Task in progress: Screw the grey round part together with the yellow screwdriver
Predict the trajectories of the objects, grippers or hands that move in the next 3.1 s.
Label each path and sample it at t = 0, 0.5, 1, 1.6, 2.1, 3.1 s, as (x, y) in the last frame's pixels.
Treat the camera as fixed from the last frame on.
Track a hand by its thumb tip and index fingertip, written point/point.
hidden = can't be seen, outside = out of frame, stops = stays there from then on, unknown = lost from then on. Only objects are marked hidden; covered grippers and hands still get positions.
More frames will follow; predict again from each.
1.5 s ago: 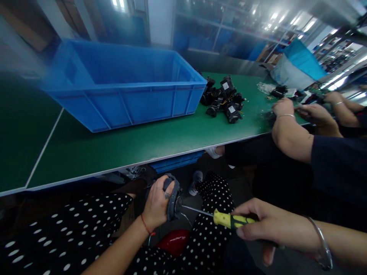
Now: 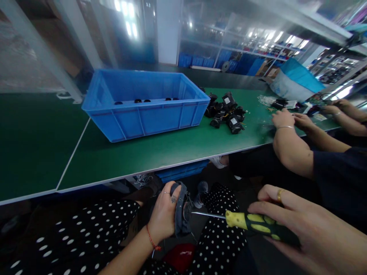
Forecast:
yellow and black screwdriver: (231, 219) (230, 158) (173, 80) (169, 74) (171, 91) (183, 92)
grey round part: (183, 210) (142, 149) (127, 78) (130, 85) stops
grey cloth rag: (178, 226) (130, 190) (108, 121) (111, 122) stops
left hand: (183, 208)/(185, 190) (143, 145)/(141, 114) (124, 75)/(120, 50) (127, 80)/(123, 60) (127, 81)/(126, 62) (126, 81)/(125, 62)
right hand: (271, 224)/(247, 208) (274, 162)/(253, 133) (193, 75)/(195, 89) (197, 66)/(191, 72) (185, 90)/(187, 103) (187, 99)/(184, 91)

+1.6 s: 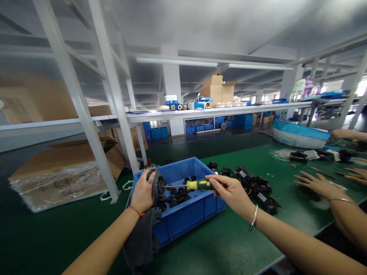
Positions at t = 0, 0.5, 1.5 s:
yellow and black screwdriver: (190, 186) (193, 195) (202, 190)
right hand: (211, 180)/(206, 177) (205, 193)/(209, 202) (208, 197)/(203, 187)

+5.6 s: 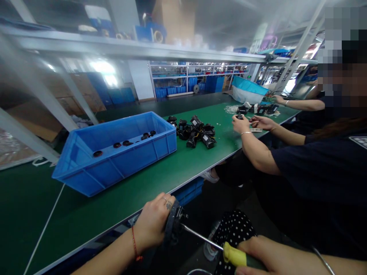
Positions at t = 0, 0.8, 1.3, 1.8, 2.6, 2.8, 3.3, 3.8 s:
yellow and black screwdriver: hidden (244, 231) (231, 205) (133, 145) (138, 133) (136, 132) (136, 134) (140, 135)
grey round part: (176, 222) (185, 209) (176, 190) (81, 143) (106, 142) (105, 140) stops
grey cloth rag: (168, 235) (178, 225) (168, 219) (52, 167) (51, 162) stops
left hand: (172, 218)/(173, 216) (182, 201)/(181, 200) (173, 187)/(173, 185) (77, 138)/(80, 133) (97, 141)/(103, 136) (95, 139)/(100, 134) stops

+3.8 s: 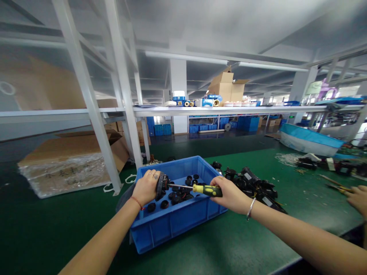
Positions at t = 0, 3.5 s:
yellow and black screwdriver: (197, 189) outside
grey cloth rag: (124, 201) outside
left hand: (156, 182)/(160, 177) (221, 250)/(209, 230)
right hand: (215, 197)/(211, 189) outside

